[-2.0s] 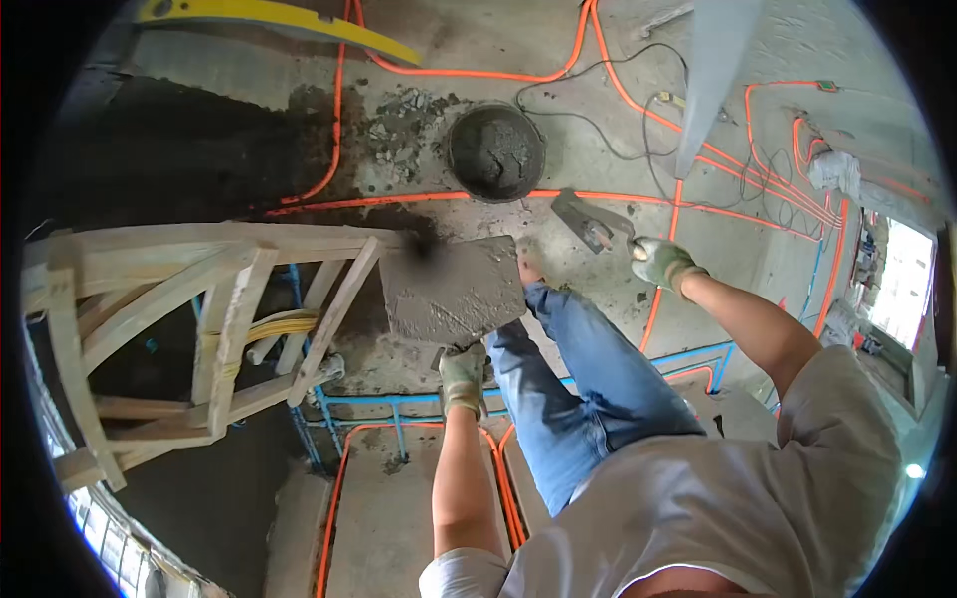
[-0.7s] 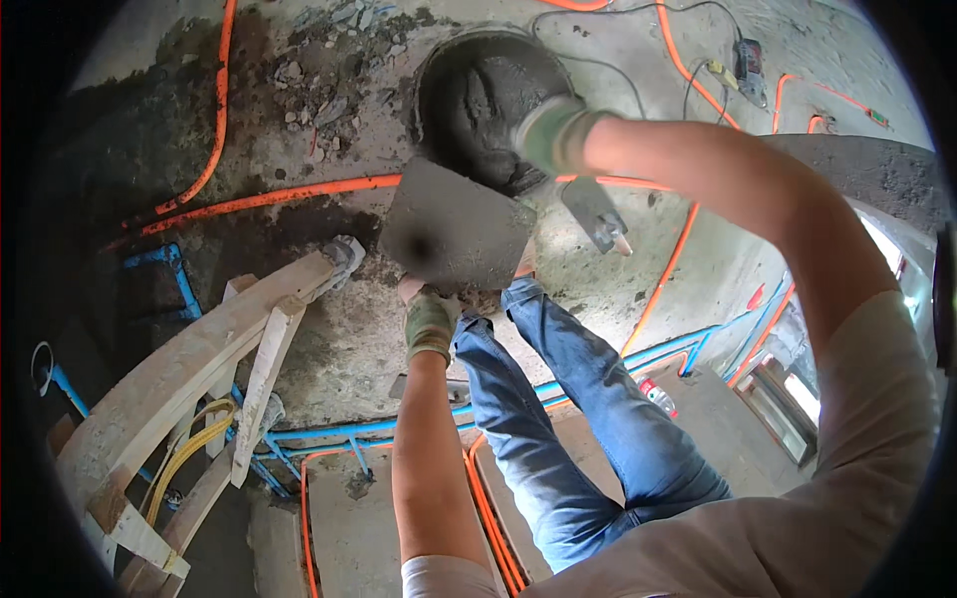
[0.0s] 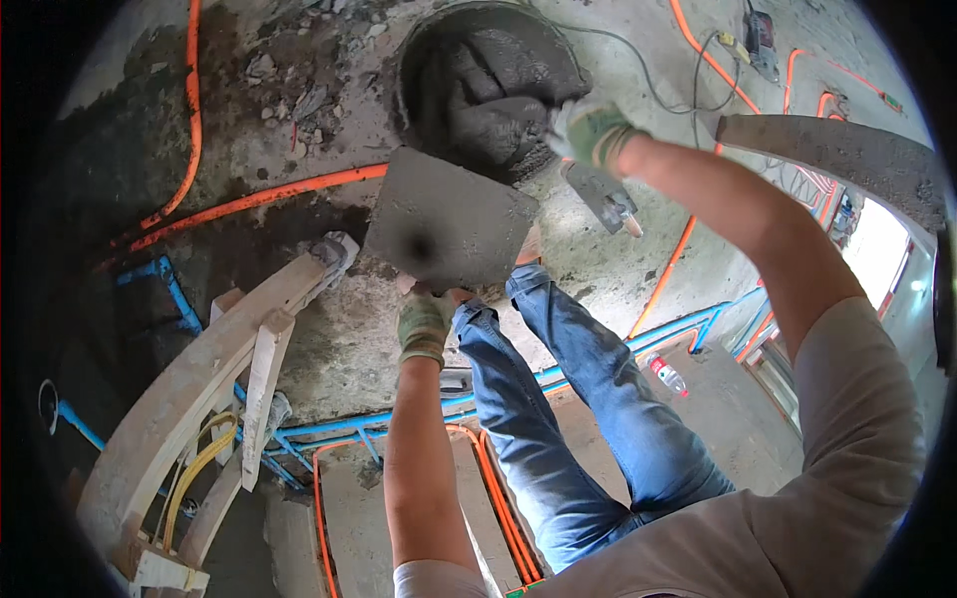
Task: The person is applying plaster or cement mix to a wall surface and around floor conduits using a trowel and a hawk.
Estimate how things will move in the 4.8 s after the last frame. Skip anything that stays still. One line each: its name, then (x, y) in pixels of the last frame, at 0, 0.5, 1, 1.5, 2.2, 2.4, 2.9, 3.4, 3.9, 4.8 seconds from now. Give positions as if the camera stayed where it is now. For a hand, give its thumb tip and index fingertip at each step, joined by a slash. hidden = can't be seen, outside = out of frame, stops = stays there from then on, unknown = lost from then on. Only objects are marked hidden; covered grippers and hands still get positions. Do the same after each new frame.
square plastering hawk: (449, 221) (458, 228) (480, 196) (468, 243) (465, 237) (463, 234) (468, 230) (465, 231) (463, 244) (470, 256)
pointed trowel with wooden handle: (523, 127) (494, 132) (522, 240) (518, 114) (510, 115) (501, 106) (483, 137) (514, 171) (489, 88) (587, 205)
left hand: (444, 292)/(424, 283) (461, 286)/(448, 287) (477, 279)/(467, 276) (466, 320)/(453, 311) (463, 302)/(451, 298) (462, 299)/(451, 295) (464, 295)/(452, 292) (480, 300)/(469, 298) (469, 308)/(461, 302) (488, 348)/(472, 338)
right hand: (545, 134)/(558, 121) (508, 158)/(525, 164) (562, 277)/(560, 252) (558, 164)/(552, 158) (564, 141)/(558, 122) (540, 114)/(545, 99) (494, 164)/(510, 165) (542, 226)/(550, 220) (513, 130)/(530, 132) (600, 306)/(591, 301)

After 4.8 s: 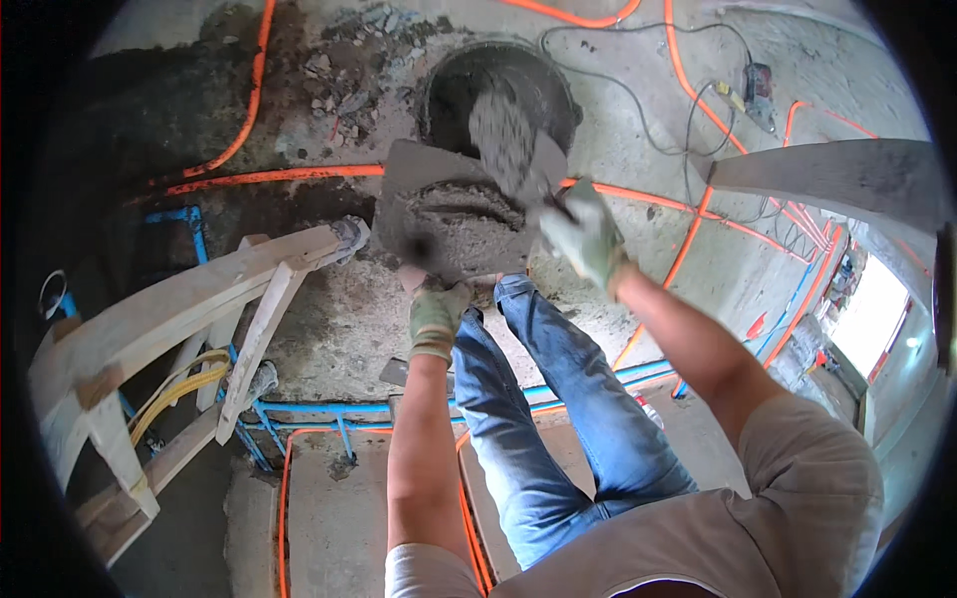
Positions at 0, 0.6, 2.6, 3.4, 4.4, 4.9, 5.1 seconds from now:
square plastering hawk: (455, 212) outside hidden hidden hidden hidden hidden
left hand: (458, 284)/(447, 281) outside unknown

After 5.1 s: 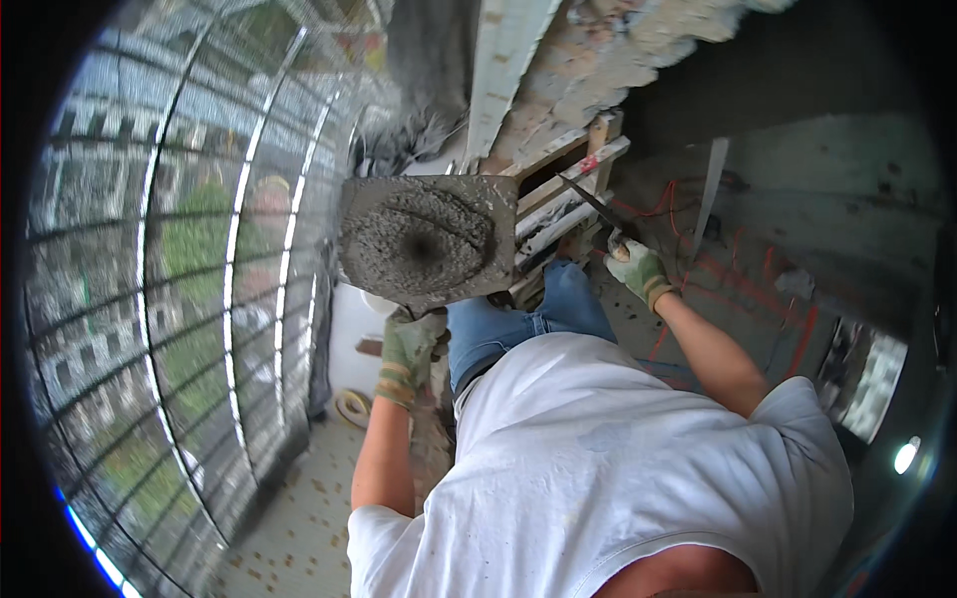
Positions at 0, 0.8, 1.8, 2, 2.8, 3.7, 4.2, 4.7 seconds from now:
square plastering hawk: (428, 239) (741, 202) (929, 225) hidden hidden hidden (928, 203) (902, 147)
pointed trowel with wooden handle: (592, 202) (815, 197) hidden hidden hidden hidden hidden hidden
left hand: (442, 313)/(438, 315) (708, 265)/(702, 263) (911, 274)/(905, 271) (924, 281)/(919, 277) (933, 255)/(924, 252) (917, 254)/(911, 250) (914, 263)/(907, 261) (892, 190)/(885, 187)
right hand: (611, 254)/(617, 250) (802, 278)/(812, 257) (918, 301)/(929, 293) unknown

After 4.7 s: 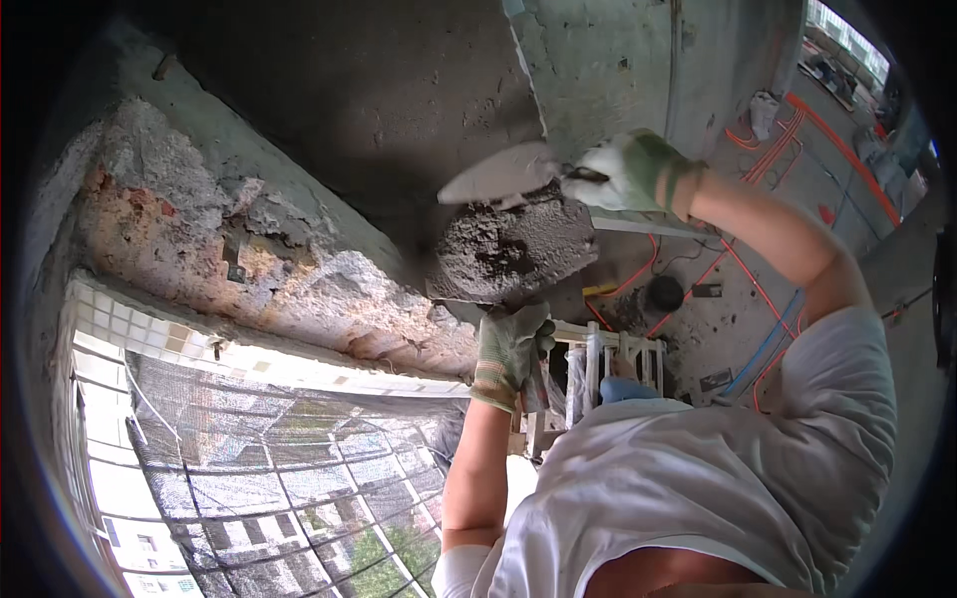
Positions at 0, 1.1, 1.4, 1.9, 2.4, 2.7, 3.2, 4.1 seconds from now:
square plastering hawk: (511, 247) (523, 213) (513, 204) (507, 195) (518, 197) (540, 193) stops
pointed trowel with wooden handle: (502, 175) (561, 180) (498, 125) hidden hidden hidden hidden hidden
small flat steel trowel: (538, 386) (502, 391) (531, 430) (545, 407) (551, 399) (575, 389) (579, 365) (576, 379)
left hand: (545, 310)/(545, 311) (540, 305)/(539, 306) (564, 318)/(560, 319) (561, 296)/(556, 304) (579, 292)/(574, 304) (592, 286)/(587, 294) (586, 274)/(582, 279) (590, 280)/(588, 288)
right hand: (582, 185)/(586, 161) (641, 191)/(632, 170) (599, 141)/(597, 103) unknown

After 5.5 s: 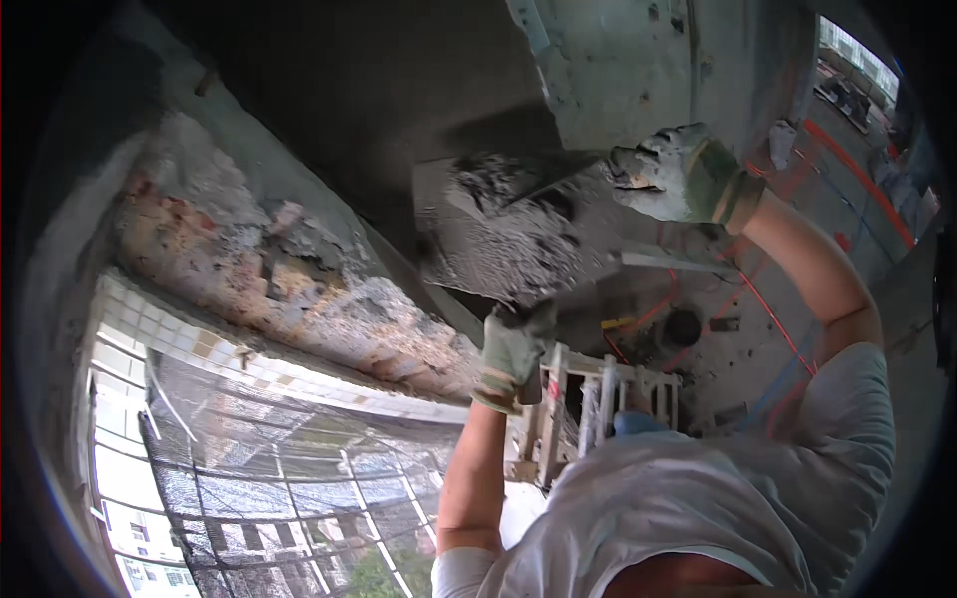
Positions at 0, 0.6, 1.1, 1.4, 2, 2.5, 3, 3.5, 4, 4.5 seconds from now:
square plastering hawk: (516, 232) (545, 250) (521, 235) (520, 241) (512, 236) (524, 233) (516, 263) (541, 263) (539, 229) (527, 165)
pointed trowel with wooden handle: (531, 179) outside hidden outside outside (397, 50) (496, 188) (534, 218) (534, 174) outside
small flat steel trowel: (531, 383) (591, 429) (568, 406) (566, 408) (560, 401) (575, 392) (559, 377) (554, 390) (538, 375) hidden
left hand: (548, 312)/(551, 307) (600, 338)/(597, 342) (574, 316)/(572, 324) (571, 319)/(571, 330) (565, 316)/(561, 311) (576, 305)/(573, 311) (549, 297)/(555, 303) (573, 326)/(571, 326) (561, 328)/(566, 316) (536, 314)/(542, 295)
right hand: (632, 199)/(635, 167) (244, 6)/outside outside outside/(296, 18) outside unknown

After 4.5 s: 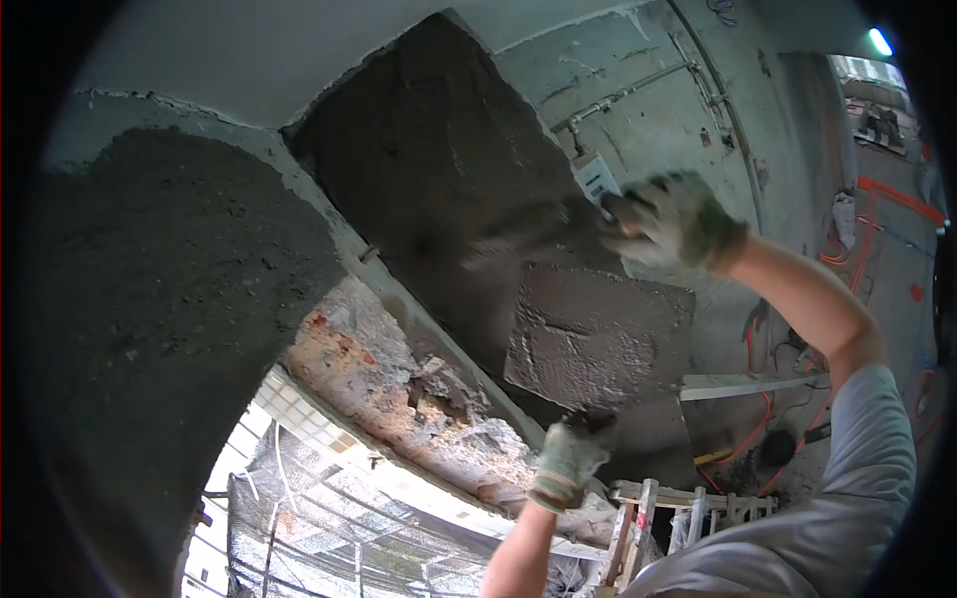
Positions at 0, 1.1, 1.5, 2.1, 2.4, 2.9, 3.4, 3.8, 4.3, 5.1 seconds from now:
square plastering hawk: (598, 338) (595, 360) (593, 384) (591, 391) (595, 381) (596, 380) (614, 368) (623, 366) (611, 382) (610, 376)
pointed trowel with wooden handle: (526, 232) (508, 34) (544, 263) (386, 123) (410, 149) (449, 173) (529, 28) (546, 80) (452, 76) (495, 117)
small flat steel trowel: hidden (624, 474) (631, 490) (627, 511) (625, 497) (629, 496) (639, 484) (650, 478) (642, 489) (644, 486)
left hand: (602, 434)/(607, 422) (629, 413)/(632, 424) (628, 426)/(629, 430) (628, 445)/(628, 445) (630, 435)/(632, 437) (632, 430)/(632, 434) (647, 420)/(647, 424) (656, 415)/(655, 422) (644, 428)/(646, 439) (644, 422)/(642, 427)
right hand: (608, 245)/(613, 208) (546, 53)/(565, 67) (612, 279)/(620, 275) (427, 137)/(440, 159) (460, 133)/(483, 136) (518, 162)/(517, 166) (568, 58)/(573, 67) (532, 116)/(536, 142) (459, 142)/(472, 149) (546, 116)/(553, 112)

